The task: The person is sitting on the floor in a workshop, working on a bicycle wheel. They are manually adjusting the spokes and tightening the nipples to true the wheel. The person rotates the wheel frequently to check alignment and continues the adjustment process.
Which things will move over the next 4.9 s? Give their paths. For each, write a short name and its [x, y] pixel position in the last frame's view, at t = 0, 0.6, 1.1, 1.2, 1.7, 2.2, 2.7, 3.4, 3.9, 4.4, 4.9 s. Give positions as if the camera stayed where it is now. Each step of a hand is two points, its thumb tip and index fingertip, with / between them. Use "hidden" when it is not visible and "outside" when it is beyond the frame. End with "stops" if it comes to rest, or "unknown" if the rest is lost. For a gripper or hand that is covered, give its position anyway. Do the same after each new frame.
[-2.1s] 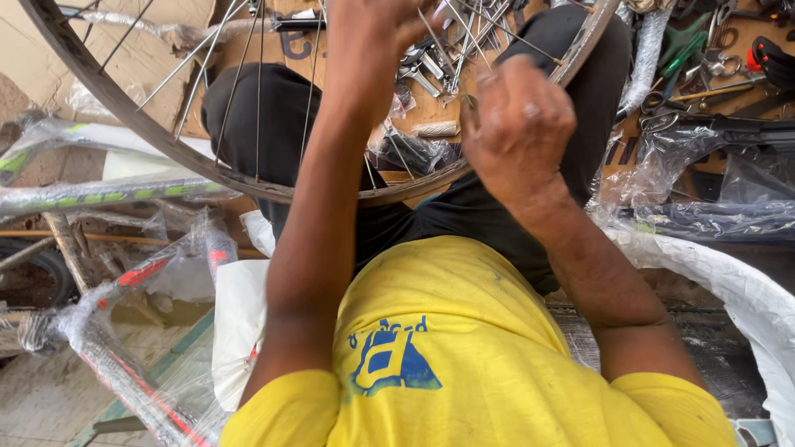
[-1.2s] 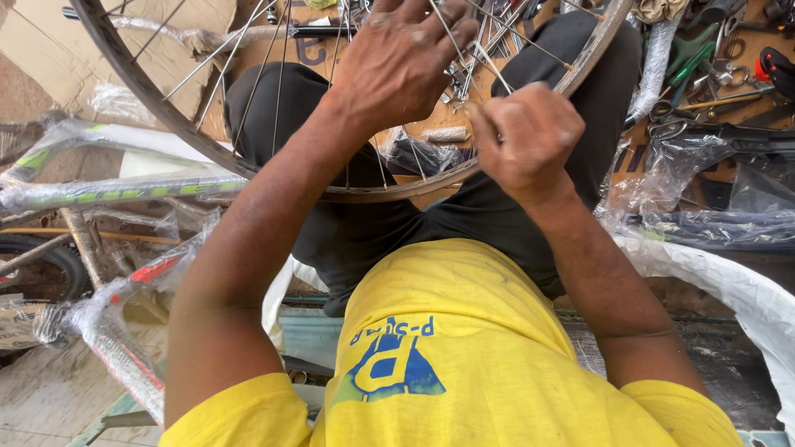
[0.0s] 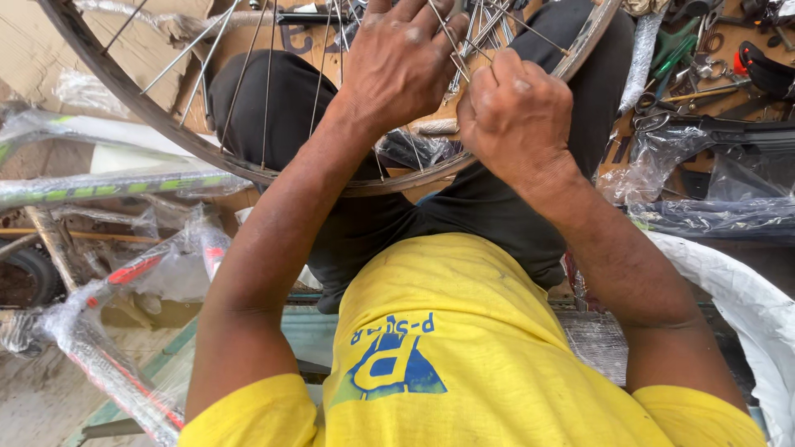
spoked bicycle wheel with rusty rim: [325, 65] [317, 70] [350, 34] [349, 35] [327, 84] [339, 82] [340, 74] [337, 90] [341, 95] [335, 104] [323, 101]
small metal spoke nipple: hidden hidden hidden hidden hidden [537, 153] [497, 157] [505, 149] hidden hidden hidden
left hand: [451, 51]/[457, 8] [486, 118]/[463, 66] [472, 122]/[455, 107] [463, 124]/[459, 110] [473, 120]/[465, 110] [481, 120]/[474, 121] [489, 130]/[480, 127] [491, 123]/[479, 125] [484, 124]/[481, 126] [478, 127]/[475, 129] [479, 132]/[477, 125]
right hand: [473, 88]/[489, 98] outside/[596, 34] [671, 67]/[680, 35] [651, 94]/[650, 80] [656, 138]/[647, 126] [541, 158]/[538, 146] [501, 163]/[504, 158] [495, 151]/[513, 149] [489, 158]/[509, 157] [482, 158]/[500, 161] [479, 152]/[501, 155]

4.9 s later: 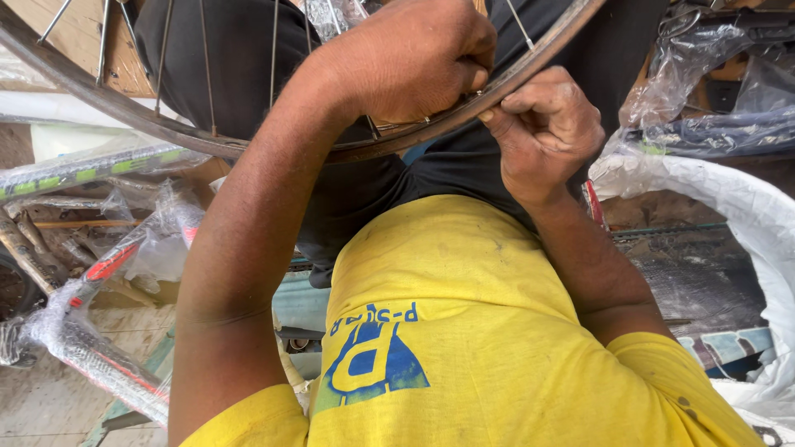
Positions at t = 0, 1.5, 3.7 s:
spoked bicycle wheel with rusty rim: [280, 56] outside outside
left hand: [480, 78]/[477, 67] [497, 70]/[473, 73] [483, 112]/[475, 107]
right hand: [481, 104]/[510, 104] [488, 104]/[503, 101] outside

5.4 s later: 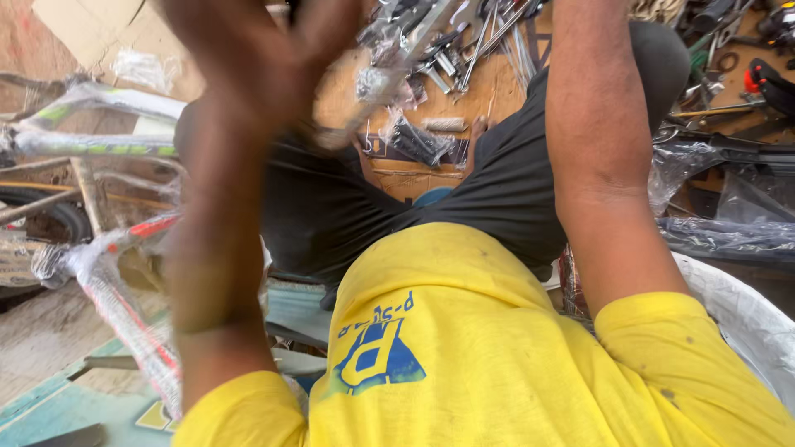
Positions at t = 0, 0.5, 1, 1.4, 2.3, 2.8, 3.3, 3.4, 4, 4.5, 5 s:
spoked bicycle wheel with rusty rim: [391, 68] [386, 113] [375, 81] [387, 85] [329, 104] [331, 104] [320, 89] stops
small metal spoke wrench: hidden hidden hidden [396, 14] [338, 85] hidden hidden hidden [345, 86] [367, 101] [373, 110]
left hand: [329, 0]/outside [399, 152]/[354, 120] [430, 149]/[369, 110] [433, 114]/[369, 62] [311, 102]/[302, 83] [321, 111]/[294, 84] [326, 109]/[301, 78] [320, 112]/[296, 81] [326, 115]/[302, 89] stops

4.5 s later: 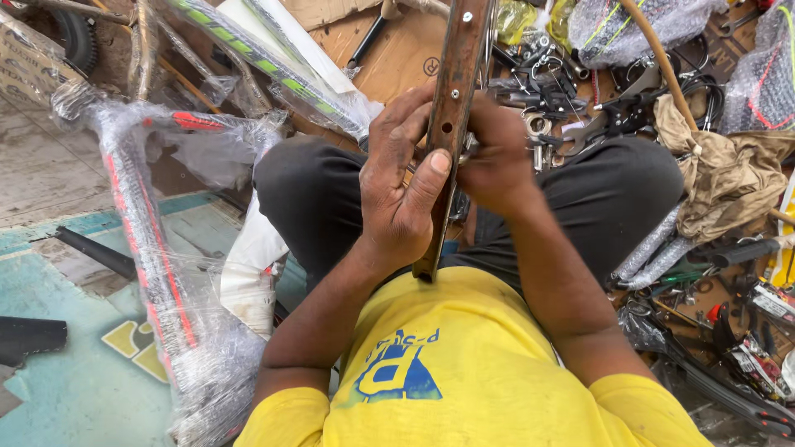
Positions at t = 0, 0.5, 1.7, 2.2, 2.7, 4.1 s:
spoked bicycle wheel with rusty rim: [450, 124] [446, 126] [444, 130] [445, 131] [442, 130] [436, 143]
left hand: [440, 155]/[438, 111] [438, 161]/[439, 112] [432, 155]/[433, 110] [435, 155]/[435, 112] [432, 158]/[436, 111] [416, 127]/[419, 94]
right hand: [429, 146]/[439, 121] [425, 161]/[431, 132] [449, 175]/[454, 135] [462, 166]/[450, 124] [420, 153]/[426, 134] [447, 178]/[446, 149]

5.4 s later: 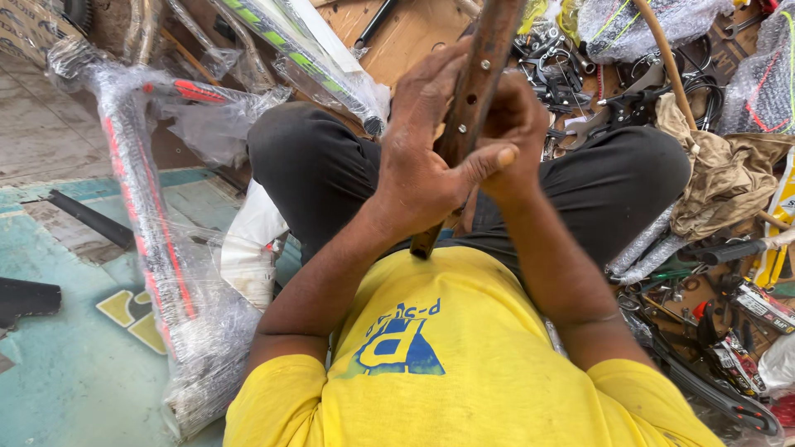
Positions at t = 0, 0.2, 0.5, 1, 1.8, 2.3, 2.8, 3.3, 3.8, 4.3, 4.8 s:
left hand: [510, 158]/[467, 59] [513, 157]/[462, 53] [513, 148]/[457, 48] [514, 152]/[467, 52] [508, 138]/[468, 48] [500, 156]/[475, 71] [499, 144]/[450, 51] [505, 139]/[462, 48] [464, 103]/[465, 59] [475, 105]/[474, 61] [472, 107]/[473, 57]
right hand: [467, 135]/[472, 97] [473, 152]/[469, 129] [451, 114]/[467, 78] [464, 132]/[479, 81] [448, 119]/[455, 97] [468, 143]/[463, 117] [481, 108]/[474, 82] [458, 101]/[455, 88] [491, 106]/[467, 88] [471, 127]/[463, 105] [482, 136]/[484, 92]

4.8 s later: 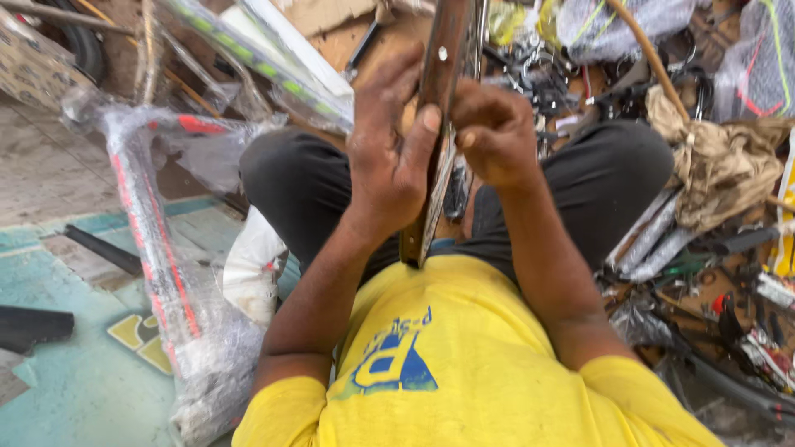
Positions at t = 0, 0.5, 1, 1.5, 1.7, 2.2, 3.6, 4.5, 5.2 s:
spoked bicycle wheel with rusty rim: [435, 118] [439, 120] [434, 118] [429, 121] [433, 121] [424, 126] [425, 112] [422, 112] [417, 117]
left hand: [432, 115]/[427, 69] [435, 120]/[434, 76] [429, 117]/[429, 73] [413, 111]/[408, 66] [407, 108]/[404, 62] [473, 143]/[416, 58] [468, 145]/[417, 63] [463, 134]/[415, 57] [459, 136]/[404, 59]
right hand: [447, 140]/[444, 100] [435, 132]/[441, 104] [410, 122]/[412, 107] [408, 132]/[401, 104] [438, 129]/[439, 94] [433, 123]/[428, 94] [412, 128]/[424, 99] [447, 140]/[439, 108] [402, 121]/[414, 92]

